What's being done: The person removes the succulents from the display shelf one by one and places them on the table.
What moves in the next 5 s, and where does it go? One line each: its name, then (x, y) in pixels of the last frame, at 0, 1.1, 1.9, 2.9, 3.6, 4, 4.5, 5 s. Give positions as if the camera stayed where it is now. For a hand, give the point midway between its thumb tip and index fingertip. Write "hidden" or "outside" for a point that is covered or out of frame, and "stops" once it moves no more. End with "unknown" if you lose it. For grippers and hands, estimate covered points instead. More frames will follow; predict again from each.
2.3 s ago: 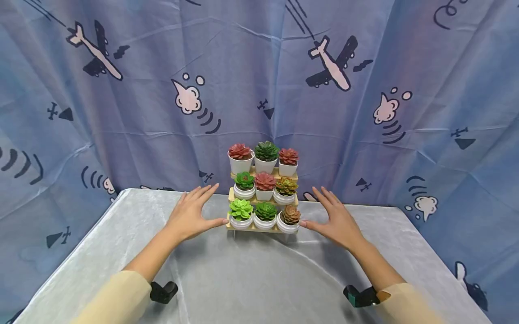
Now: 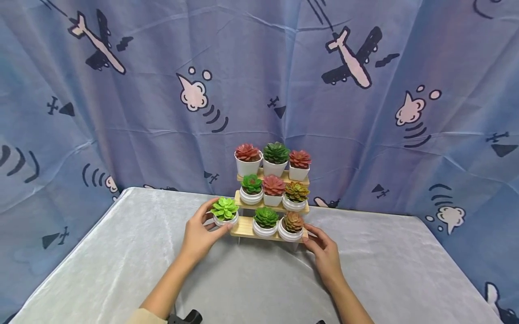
light green succulent in round white pot: (225, 212) (214, 192) (219, 194) stops
left hand: (235, 210) (224, 190) (229, 193) (221, 187) (236, 187) (251, 183) (262, 197) (272, 212)

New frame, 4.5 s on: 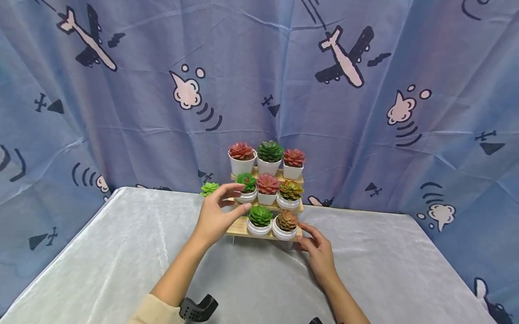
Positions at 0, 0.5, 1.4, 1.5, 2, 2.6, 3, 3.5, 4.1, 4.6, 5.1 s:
dark green succulent in round white pot: (259, 221) (259, 221) (259, 221) (260, 221) (258, 222) (234, 195) (218, 186) (198, 175) (192, 179) (191, 181) (192, 187)
left hand: (257, 196) (266, 210) (275, 221) (275, 221) (273, 222) (249, 198) (233, 188) (211, 177) (204, 178) (203, 179) (203, 186)

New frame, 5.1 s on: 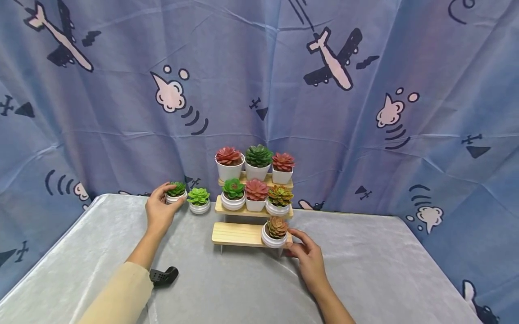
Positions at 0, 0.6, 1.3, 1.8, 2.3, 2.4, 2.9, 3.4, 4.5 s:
left hand: (190, 191) (190, 197) (187, 198) (190, 184) (222, 184) (229, 185) (264, 194) (278, 209) (290, 232)

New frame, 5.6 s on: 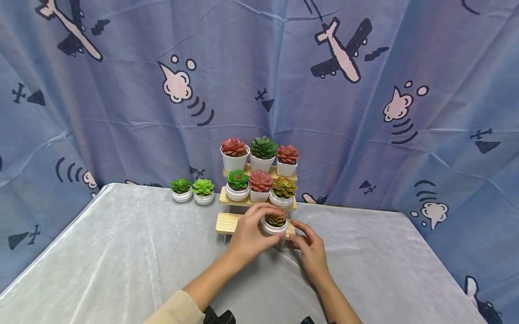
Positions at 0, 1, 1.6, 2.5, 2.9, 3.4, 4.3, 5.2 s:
brown succulent in round white pot: (275, 222) (201, 162) (173, 155) (152, 172) (157, 177) (159, 184) stops
left hand: (290, 224) (217, 164) (189, 156) (166, 170) (170, 176) (172, 183) (169, 184) (204, 159)

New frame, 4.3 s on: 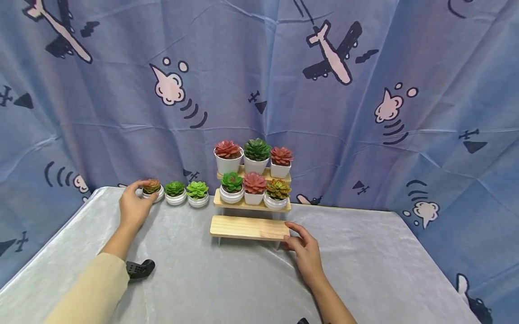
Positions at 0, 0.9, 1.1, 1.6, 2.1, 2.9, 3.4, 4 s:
green succulent with red center in round white pot: (232, 188) (232, 188) (232, 188) (232, 188) (232, 188) (231, 187) (227, 189) (210, 191)
left hand: (162, 187) (197, 161) (210, 161) (228, 158) (243, 179) (248, 188) (244, 191) (226, 192)

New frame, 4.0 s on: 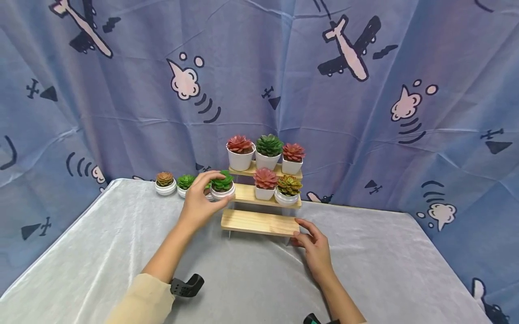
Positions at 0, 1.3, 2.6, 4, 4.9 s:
green succulent with red center in round white pot: (222, 185) (205, 203) stops
left hand: (238, 187) (220, 203) (226, 186) (278, 181) (278, 184)

